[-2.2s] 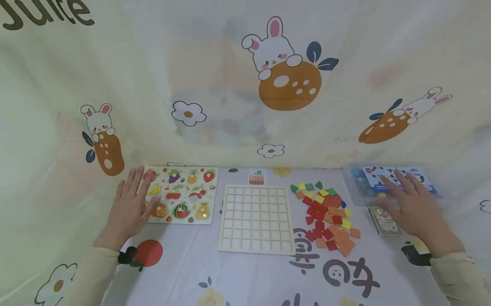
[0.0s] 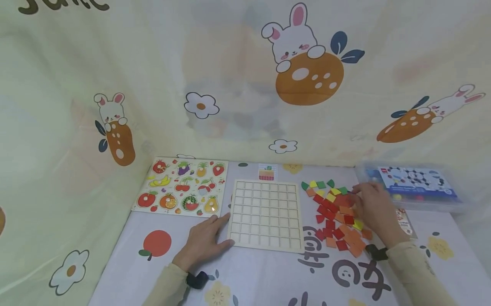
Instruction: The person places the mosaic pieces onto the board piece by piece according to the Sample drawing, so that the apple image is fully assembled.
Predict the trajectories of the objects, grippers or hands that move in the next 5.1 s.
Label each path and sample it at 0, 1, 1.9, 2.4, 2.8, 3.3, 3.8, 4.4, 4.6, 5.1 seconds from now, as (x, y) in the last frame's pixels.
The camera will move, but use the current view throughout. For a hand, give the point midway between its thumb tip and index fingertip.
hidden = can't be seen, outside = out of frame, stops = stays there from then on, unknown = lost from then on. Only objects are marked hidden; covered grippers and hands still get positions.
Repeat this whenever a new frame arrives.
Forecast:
blue mosaic piece: (351, 193) (293, 192) (257, 191) stops
right hand: (355, 196) (299, 191) (265, 192) (263, 194) (264, 193) (265, 192) (304, 179) (309, 184) (309, 184) (308, 177)

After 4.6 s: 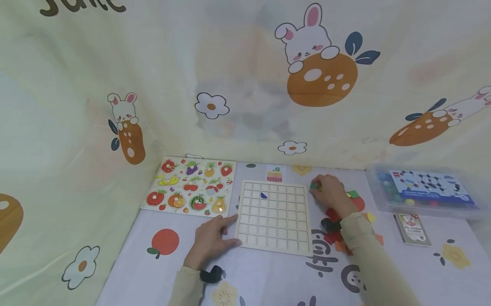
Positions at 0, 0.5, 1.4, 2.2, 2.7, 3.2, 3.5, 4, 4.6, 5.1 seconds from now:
green quarter-circle mosaic piece: (314, 186) (314, 180) (282, 182) (273, 187) stops
green quarter-circle mosaic piece: (330, 187) (330, 187) (330, 187) (330, 187) (330, 187) (330, 187) (330, 187) (330, 188) (328, 184) (310, 178)
right hand: (318, 186) (316, 180) (291, 181) (282, 186) (284, 185) (328, 177) (339, 184) (336, 187) (336, 181) (317, 178)

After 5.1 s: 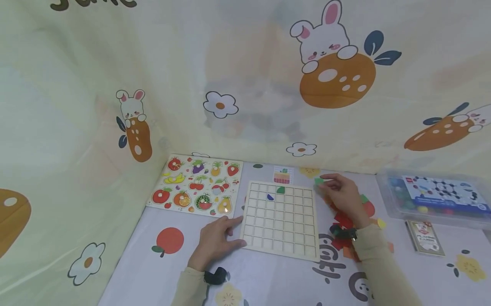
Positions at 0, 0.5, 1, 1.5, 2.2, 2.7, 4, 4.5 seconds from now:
green quarter-circle mosaic piece: (318, 181) (295, 186) (290, 190) stops
green quarter-circle mosaic piece: (349, 192) (349, 192) (349, 192) (349, 192) (349, 194) (350, 195) (323, 189) (301, 194)
right hand: (325, 180) (303, 187) (298, 190) (298, 189) (319, 183) (353, 194) (327, 188) (306, 193)

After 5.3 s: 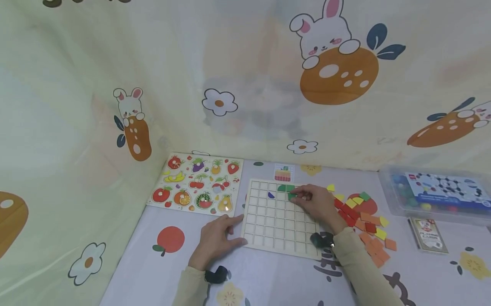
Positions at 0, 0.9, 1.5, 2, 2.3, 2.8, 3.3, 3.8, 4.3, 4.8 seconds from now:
green quarter-circle mosaic piece: (364, 196) (364, 196) (364, 197) (364, 198) (366, 197) (340, 190) (301, 189) (283, 194) stops
right hand: (298, 195) (299, 193) (363, 188) (369, 199) (369, 195) (344, 188) (308, 188) (290, 193) stops

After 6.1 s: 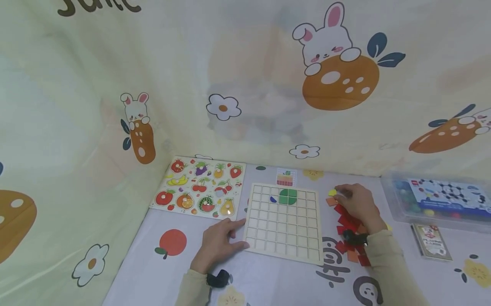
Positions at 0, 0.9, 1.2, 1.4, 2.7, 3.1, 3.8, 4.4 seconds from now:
yellow rounded mosaic piece: (332, 192) (330, 193) (322, 189) (307, 191) (255, 203) stops
right hand: (340, 192) (338, 191) (330, 185) (316, 187) (264, 201) (264, 202) (285, 195) (354, 206)

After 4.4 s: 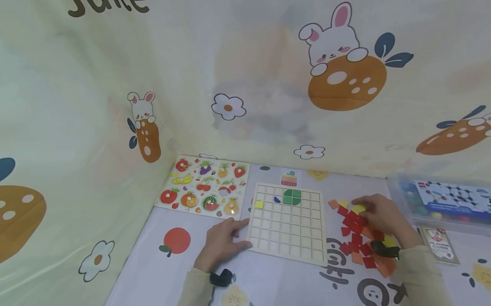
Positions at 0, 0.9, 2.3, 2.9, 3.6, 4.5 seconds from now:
yellow square mosaic piece: (357, 209) (360, 203) (274, 205) (268, 205) stops
right hand: (359, 208) (361, 200) (281, 204) (276, 205) (276, 204) (348, 202)

